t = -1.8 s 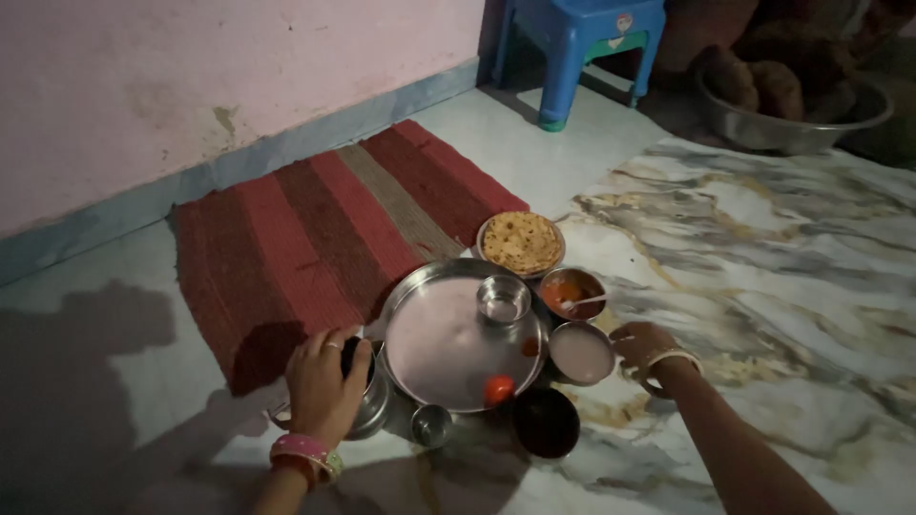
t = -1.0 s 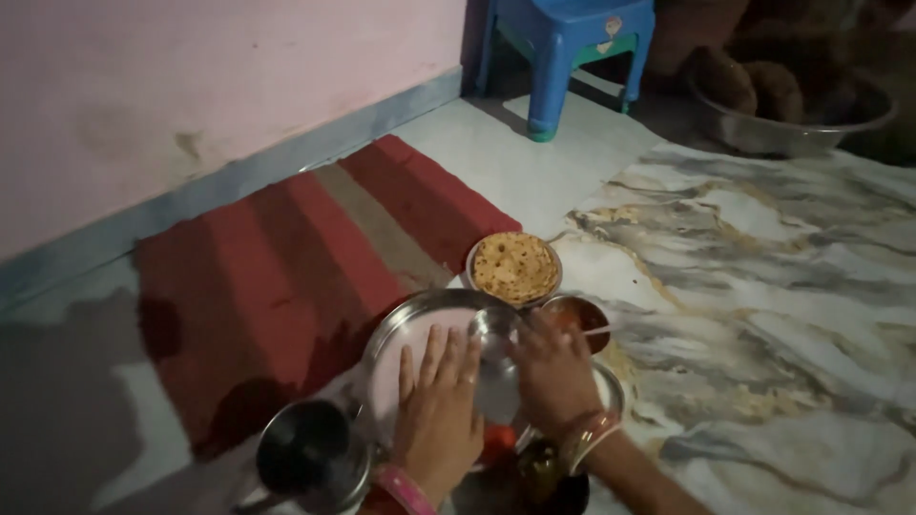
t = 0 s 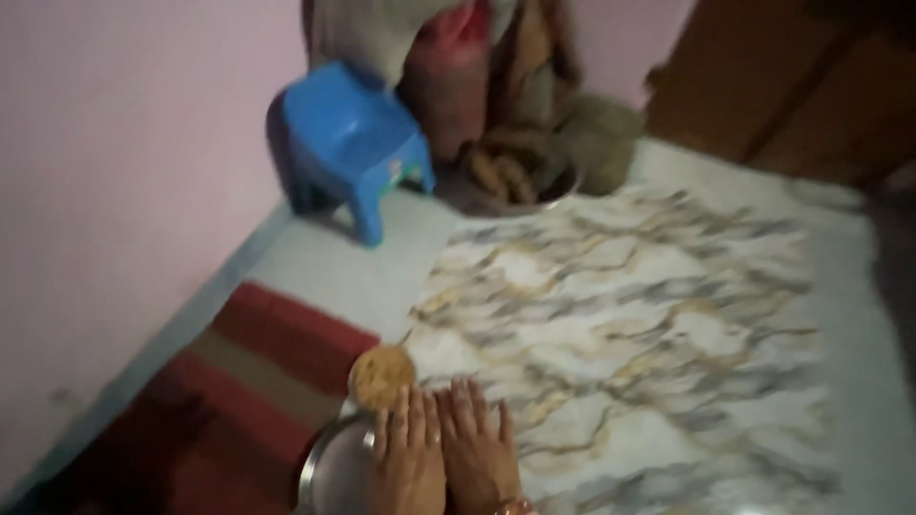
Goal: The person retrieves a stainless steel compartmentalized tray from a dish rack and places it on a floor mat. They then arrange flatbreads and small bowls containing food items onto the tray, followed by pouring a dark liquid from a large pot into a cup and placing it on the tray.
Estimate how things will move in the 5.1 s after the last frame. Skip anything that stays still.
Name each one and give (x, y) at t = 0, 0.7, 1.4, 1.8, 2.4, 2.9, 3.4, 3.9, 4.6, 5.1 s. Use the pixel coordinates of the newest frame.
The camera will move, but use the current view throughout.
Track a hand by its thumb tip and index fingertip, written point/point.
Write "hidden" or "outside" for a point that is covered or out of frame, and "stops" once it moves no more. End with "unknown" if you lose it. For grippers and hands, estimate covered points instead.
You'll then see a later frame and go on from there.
left hand: (438, 440)/(425, 393) (714, 316)/(737, 252) outside outside outside outside outside outside outside outside
right hand: (450, 434)/(444, 390) (729, 342)/(738, 270) outside outside outside outside outside outside outside outside

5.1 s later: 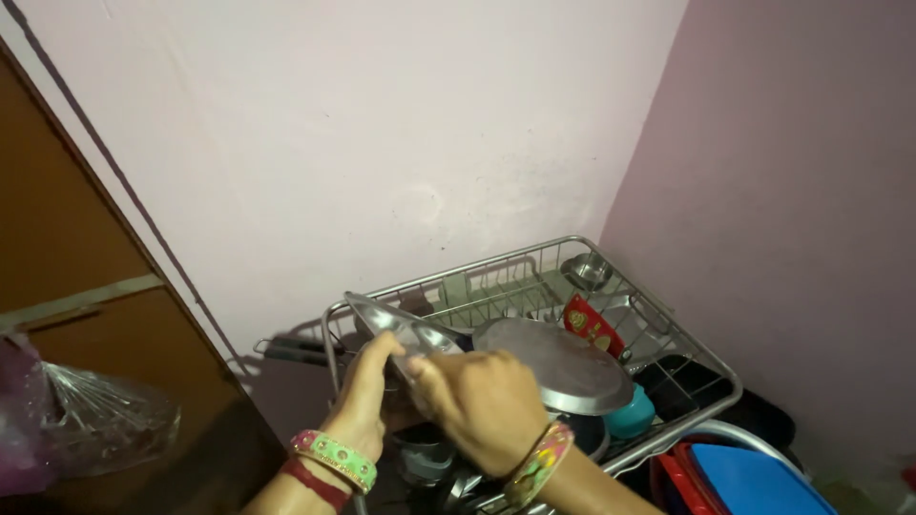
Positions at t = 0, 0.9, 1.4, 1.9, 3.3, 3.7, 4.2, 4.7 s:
steel compartment tray: (408, 348) (427, 394) (415, 324) (442, 255) (378, 371) (372, 371) (326, 416) outside
flat round steel lid: (558, 365) (555, 313) (561, 307) (558, 332) (555, 403) (555, 403) hidden hidden
white plastic tea strainer: hidden (507, 418) (478, 386) (487, 425) hidden hidden hidden hidden
left hand: (397, 345)/(405, 349) (350, 369)/(363, 383) (354, 323)/(341, 275) (377, 288)/(367, 216) (276, 403)/(260, 373) (270, 401)/(250, 375) (180, 494)/(179, 472) outside
right hand: (422, 372)/(440, 395) (609, 304)/(629, 297) (603, 339)/(601, 324) (580, 368)/(574, 365) (497, 377)/(457, 375) (499, 377)/(464, 363) (431, 333)/(434, 322) (237, 397)/(234, 393)

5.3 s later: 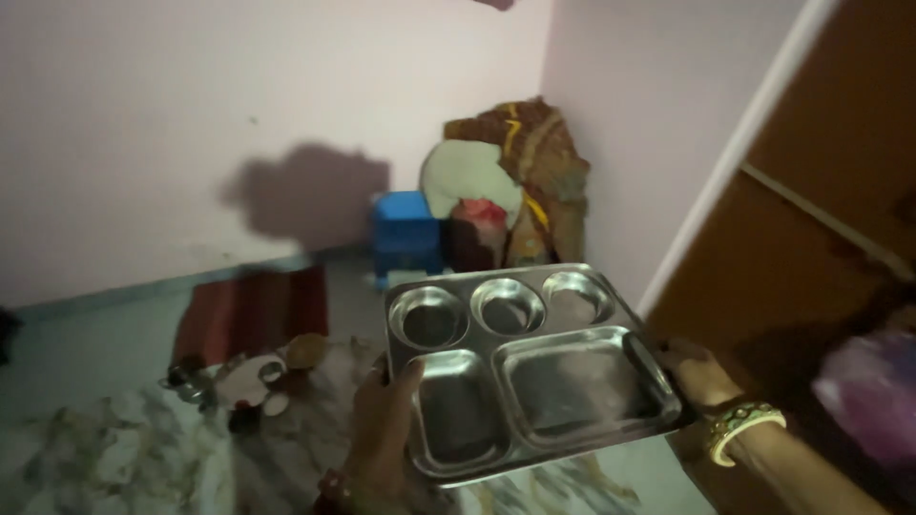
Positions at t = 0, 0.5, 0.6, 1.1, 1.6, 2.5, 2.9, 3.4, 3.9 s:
steel compartment tray: (527, 369) (449, 366) (439, 355) (365, 337) (335, 320) (305, 287) (291, 277) (237, 271) (211, 271)
left hand: (418, 365)/(414, 362) (340, 382)/(338, 374) (328, 373)/(326, 376) (244, 354)/(256, 361) (216, 331)/(226, 332) (236, 293)/(241, 304) (227, 284)/(235, 287) (187, 274)/(195, 281) (167, 271)/(178, 276)
right hand: (658, 353)/(651, 353) (561, 320)/(555, 316) (546, 312)/(543, 311) (486, 302)/(476, 299) (450, 295)/(447, 289) (380, 268)/(386, 253) (352, 259)/(365, 250) (316, 253)/(333, 242) (359, 290)/(372, 295)

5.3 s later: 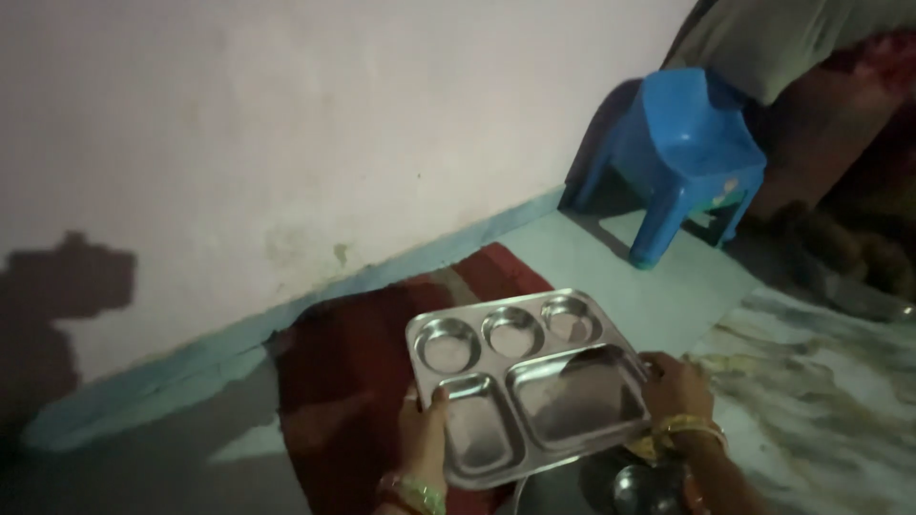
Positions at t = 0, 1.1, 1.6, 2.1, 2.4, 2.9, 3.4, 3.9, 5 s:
steel compartment tray: (527, 383) (471, 396) (491, 372) (481, 366) (477, 368) (489, 395) stops
small steel plate of flatbreads: hidden (623, 391) (634, 395) (642, 388) (639, 382) (607, 359) (560, 396) (553, 408) (565, 425)
round browned flatbread: hidden (622, 387) (633, 391) (643, 385) (639, 378) (607, 355) (560, 390) (550, 401) (562, 422)
left hand: (443, 386)/(442, 377) (408, 411)/(402, 404) (428, 404)/(422, 402) (417, 407)/(413, 408) (420, 408)/(413, 409) (431, 397)/(406, 386) (511, 391)/(501, 386) (508, 401)/(502, 383) (515, 404)/(508, 386)
right hand: (651, 375)/(643, 358) (617, 424)/(612, 416) (674, 411)/(684, 401) (681, 401)/(692, 408) (678, 404)/(685, 403) (651, 408)/(650, 390) (614, 403)/(609, 403) (579, 382)/(578, 355) (549, 390)/(539, 358)

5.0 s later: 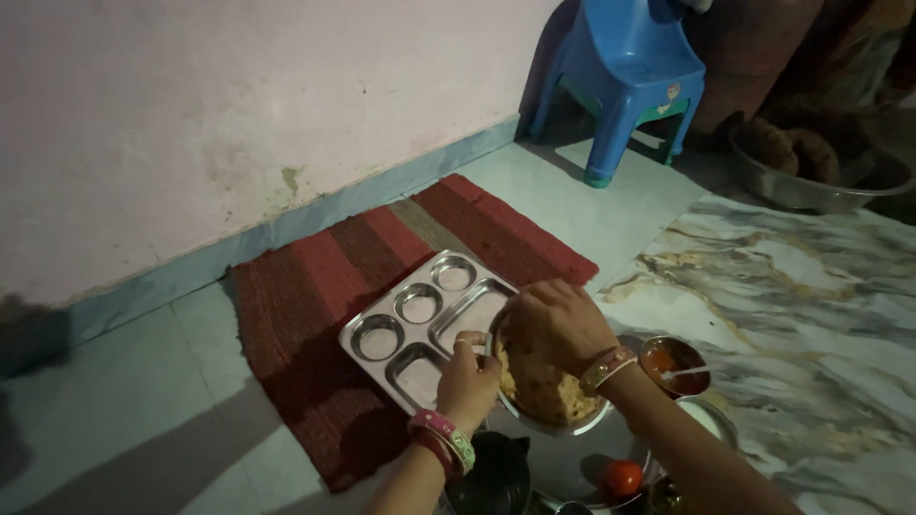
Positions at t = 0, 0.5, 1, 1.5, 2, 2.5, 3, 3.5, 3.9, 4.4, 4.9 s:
steel compartment tray: (432, 329) (432, 329) (432, 329) (432, 329) (432, 329) (432, 329) (484, 316) (482, 313) (479, 314) (483, 319) (470, 320)
small steel plate of flatbreads: (551, 372) (501, 339) (469, 323) (504, 355) (521, 356) (553, 395) (556, 409) (555, 409) (557, 405) (564, 408) (564, 408)
round browned flatbread: (548, 369) (553, 307) (609, 354) (572, 328) (522, 353) (555, 392) (557, 407) (557, 406) (557, 402) (565, 406) (565, 406)
left hand: (492, 358)/(483, 340) (460, 344)/(443, 335) (433, 343)/(412, 336) (462, 361)/(445, 351) (473, 361)/(457, 352) (463, 368)/(466, 361) (441, 387)/(441, 390) (438, 385)/(440, 383) (433, 385)/(435, 379) (436, 389)/(438, 388) (420, 384)/(421, 382)
right hand: (529, 336)/(513, 302) (577, 286)/(580, 278) (613, 329)/(627, 326) (597, 301)/(599, 299) (580, 346)/(585, 337) (593, 412)/(593, 393) (595, 426)/(591, 421) (594, 437)/(598, 426) (600, 428)/(599, 417) (646, 418)/(646, 417) (705, 397)/(697, 391)

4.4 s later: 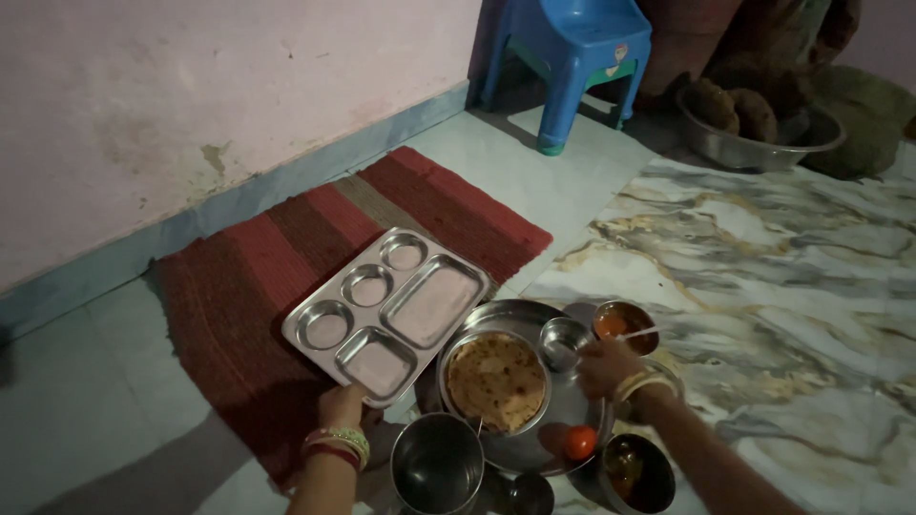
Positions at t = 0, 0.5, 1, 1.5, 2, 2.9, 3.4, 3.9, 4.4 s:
steel compartment tray: (386, 313) (372, 316) (398, 305) (545, 293) (614, 301) (543, 250) (472, 293) (424, 300) (423, 306)
left hand: (368, 383)/(371, 382) (349, 382)/(351, 378) (376, 357)/(361, 338) (434, 345)/(413, 314) (487, 340)/(462, 307) (455, 296)/(450, 278) (401, 339)/(396, 318) (381, 359)/(376, 344) (389, 371)/(381, 353)
right hand: (584, 375)/(584, 374) (636, 346)/(629, 341) (631, 344)/(622, 336) (655, 320)/(640, 323) (699, 325)/(684, 331) (635, 409)/(635, 397) (600, 370)/(594, 352) (584, 350)/(585, 342) (554, 377)/(553, 381)

